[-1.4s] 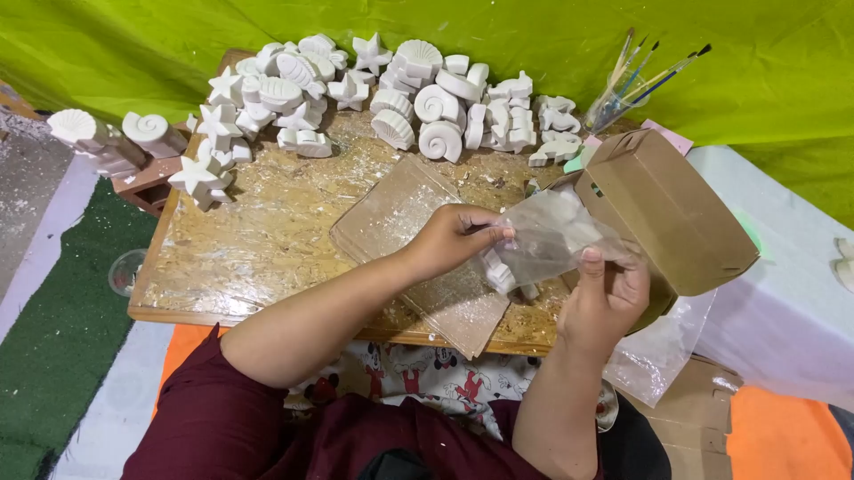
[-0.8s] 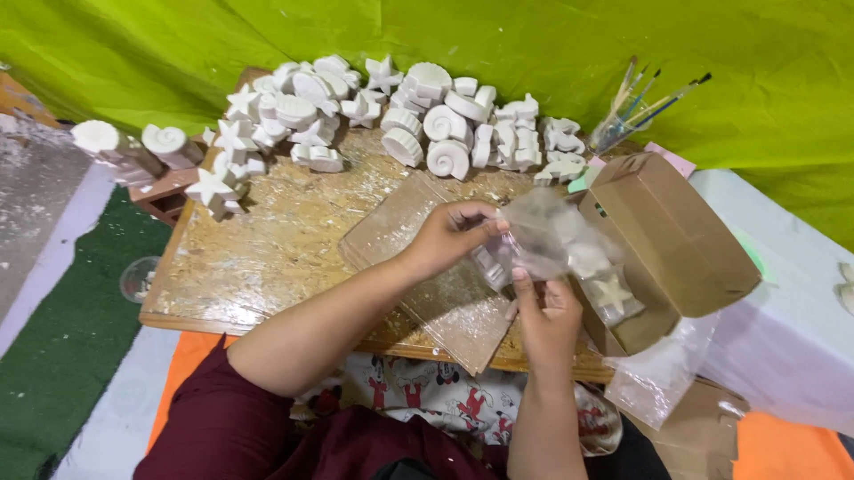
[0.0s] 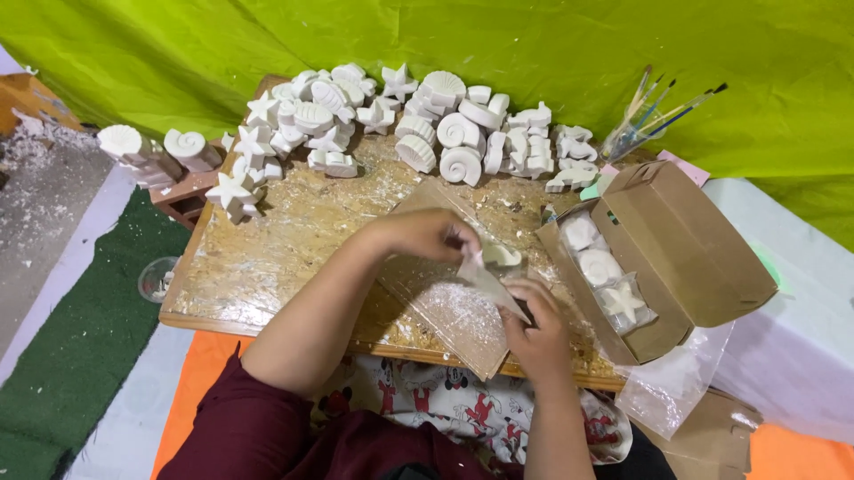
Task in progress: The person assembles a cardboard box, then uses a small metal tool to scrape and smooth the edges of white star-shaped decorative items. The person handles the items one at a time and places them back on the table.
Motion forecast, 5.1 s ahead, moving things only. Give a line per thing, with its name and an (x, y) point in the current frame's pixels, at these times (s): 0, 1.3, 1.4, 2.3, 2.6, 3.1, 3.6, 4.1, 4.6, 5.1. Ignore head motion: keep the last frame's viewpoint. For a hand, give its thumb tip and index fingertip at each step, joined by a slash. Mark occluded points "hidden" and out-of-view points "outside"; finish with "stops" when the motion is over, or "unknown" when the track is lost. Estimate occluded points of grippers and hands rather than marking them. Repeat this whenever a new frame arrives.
small clear plastic bag: (491, 285) (475, 295) (478, 293) (485, 290) (486, 289) (476, 289) (476, 282) (476, 283) (505, 295) (666, 331)
white plaster seahorse figure: (498, 253) (498, 253) (498, 253) (483, 272) (485, 279) (477, 284) (476, 281) (477, 282) (508, 295) (668, 331)
left hand: (460, 258)/(469, 264) (455, 322)/(462, 281) (452, 315)/(460, 284) (462, 283)/(463, 253) (466, 312)/(483, 285) (462, 301)/(470, 270) (469, 299)/(468, 261) (471, 293)/(463, 263) (481, 304)/(482, 273) (474, 296)/(478, 284)
right hand: (499, 299)/(503, 294) (487, 311)/(488, 301) (495, 309)/(488, 302) (509, 282)/(521, 262) (504, 280)/(506, 273) (470, 307)/(479, 278) (485, 290)/(485, 272) (468, 306)/(489, 285) (494, 309)/(513, 286) (661, 341)/(683, 336)

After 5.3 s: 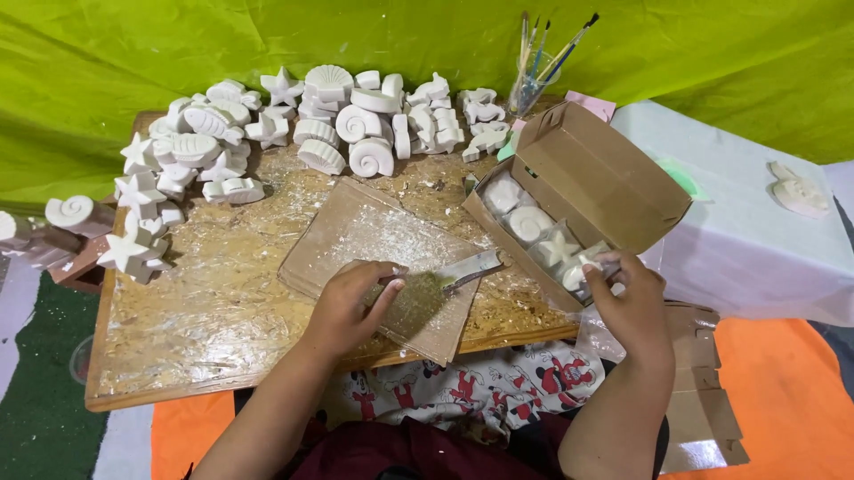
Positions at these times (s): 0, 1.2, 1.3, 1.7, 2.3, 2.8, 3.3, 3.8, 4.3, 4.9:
assembled brown cardboard box: (572, 204) (572, 204) (572, 204) (575, 205) (578, 202) (562, 227) (543, 237) (540, 242) stops
left hand: (399, 285)/(403, 274) (402, 288)/(405, 282) (402, 287)/(406, 278) (480, 209)/(476, 193) (481, 214)/(480, 175) (489, 203)/(483, 162) (459, 190)/(473, 171) (455, 231)/(478, 183) (451, 239)/(477, 200) (473, 241)/(482, 198)
right hand: (586, 273)/(596, 266) (577, 282)/(582, 260) (576, 283)/(586, 256) (656, 253)/(669, 257) (670, 246)/(667, 235) (617, 286)/(641, 259) (609, 292)/(616, 246) (580, 316)/(596, 270) (568, 318)/(576, 277) (537, 295)/(562, 273)

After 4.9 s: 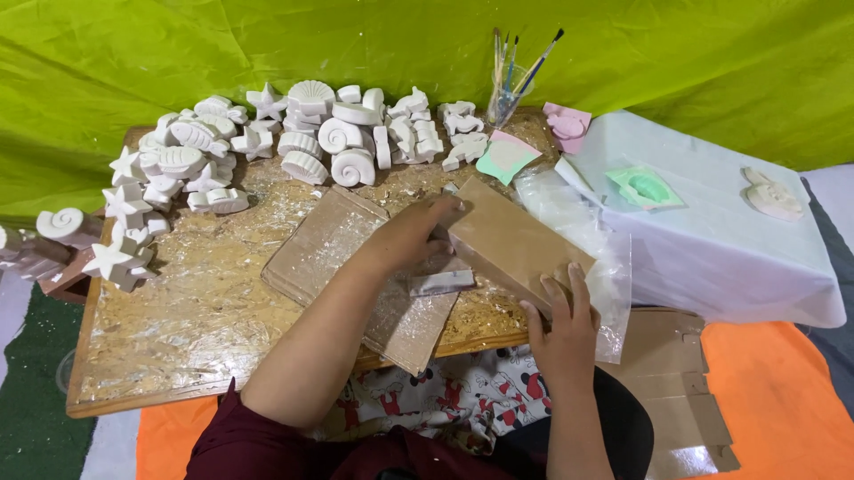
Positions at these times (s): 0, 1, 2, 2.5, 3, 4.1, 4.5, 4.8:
assembled brown cardboard box: (516, 244) (565, 239) (689, 138) (691, 135) stops
foldable brown cardboard box blank: (663, 387) (663, 387) (663, 387) (663, 387) (663, 387) (663, 387) (663, 387) (735, 362)
left hand: (455, 248)/(463, 206) (474, 228)/(473, 207) (460, 206)/(458, 173) (473, 202)/(468, 174) (472, 210)/(467, 180) (339, 222)/(348, 181) (346, 207)/(345, 188) (363, 209)/(368, 186)
right hand: (518, 302)/(543, 280) (623, 293)/(656, 266) (764, 142)/(757, 154) (711, 151)/(730, 130) (516, 279)/(523, 251) (734, 354)/(742, 349) (665, 410)/(677, 425) (667, 430)/(688, 450)

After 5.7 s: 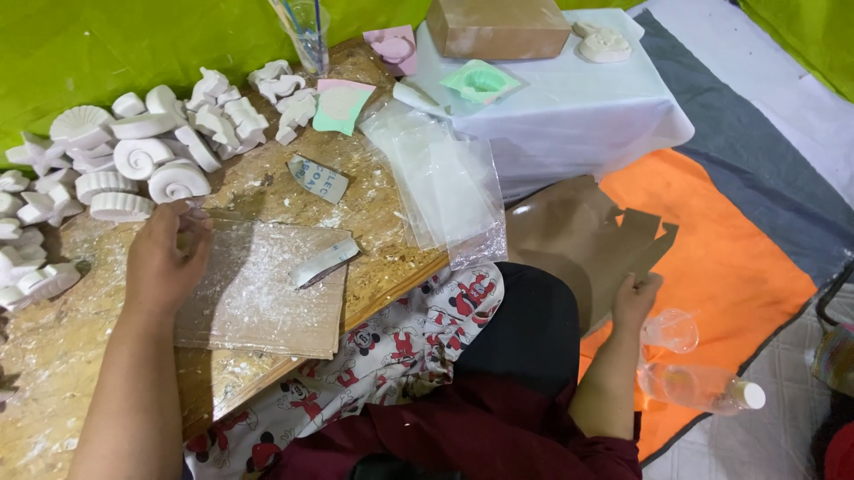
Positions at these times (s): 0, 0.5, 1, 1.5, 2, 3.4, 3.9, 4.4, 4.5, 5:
foldable brown cardboard box blank: (584, 247) (611, 231) (375, 138) (251, 157) (281, 160) (227, 218) (222, 219) stops
left hand: (207, 231)/(191, 211) (178, 245)/(163, 222) (233, 273)/(274, 214) (231, 223)/(228, 211) (204, 237)/(196, 216) (262, 281)/(260, 271) (259, 279)/(252, 275) (268, 284)/(263, 282) (269, 277)/(266, 278) (256, 282)/(266, 272)
right hand: (633, 277)/(640, 276) (709, 240)/(732, 238) (527, 238)/(554, 215) (414, 235)/(453, 184) (385, 319)/(411, 249) (354, 280)/(349, 265) (343, 293)/(333, 278) (338, 301)/(322, 288) (340, 301)/(321, 287) (335, 296)/(326, 282)

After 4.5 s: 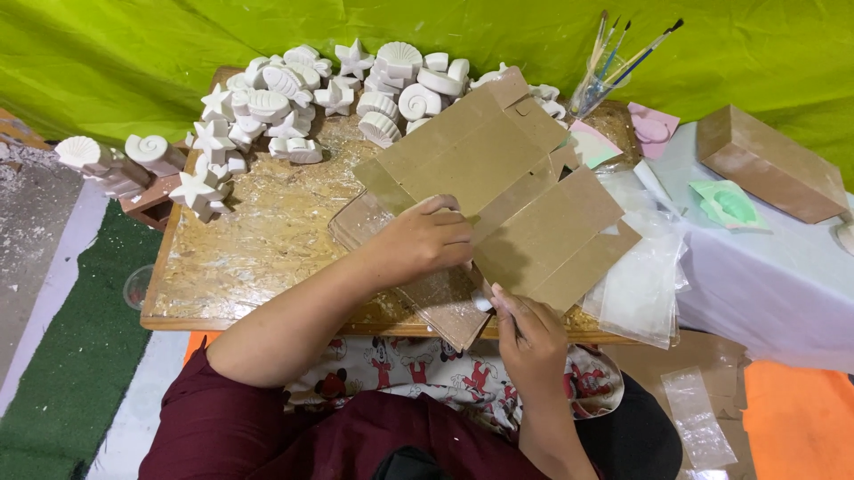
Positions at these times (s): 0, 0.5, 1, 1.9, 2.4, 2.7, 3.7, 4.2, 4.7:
left hand: (467, 254)/(464, 253) (449, 250)/(465, 248) (471, 277)/(470, 272) (474, 279)/(487, 276) (469, 266)/(489, 261) (463, 257)/(467, 247) (463, 251)/(477, 249) (467, 255)/(486, 264) (462, 255)/(482, 260)
right hand: (498, 307)/(496, 288) (495, 300)/(500, 285) (502, 305)/(510, 301) (504, 294)/(506, 281) (492, 289)/(503, 283) (487, 292)/(499, 289) (528, 324)/(542, 316) (516, 293)/(525, 293) (499, 287)/(497, 283)

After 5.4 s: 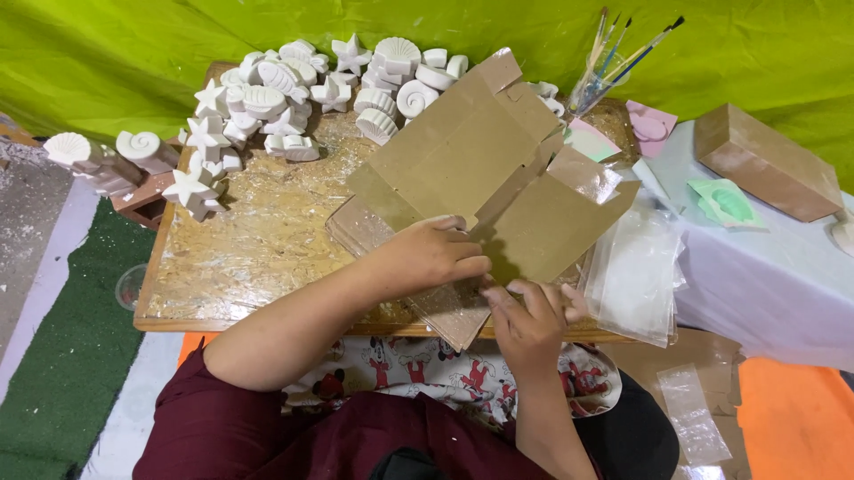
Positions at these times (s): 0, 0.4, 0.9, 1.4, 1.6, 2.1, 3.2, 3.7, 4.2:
foldable brown cardboard box blank: (494, 185) (489, 188) (517, 196) (534, 200) (527, 204) (517, 224) (548, 211) stops
left hand: (467, 253)/(485, 261) (463, 253)/(471, 261) (453, 246)/(464, 258) (432, 195)/(433, 163) (430, 208)/(435, 189) (435, 183)/(436, 161) (468, 261)/(473, 238) (465, 260)/(476, 243) (463, 268)/(482, 248)
right hand: (492, 289)/(486, 290) (602, 273)/(642, 259) (631, 289)/(646, 258) (495, 331)/(560, 333) (463, 332)/(511, 324) (438, 328)/(456, 296) (529, 302)/(544, 298) (534, 304)/(537, 295) (524, 278)/(533, 275)

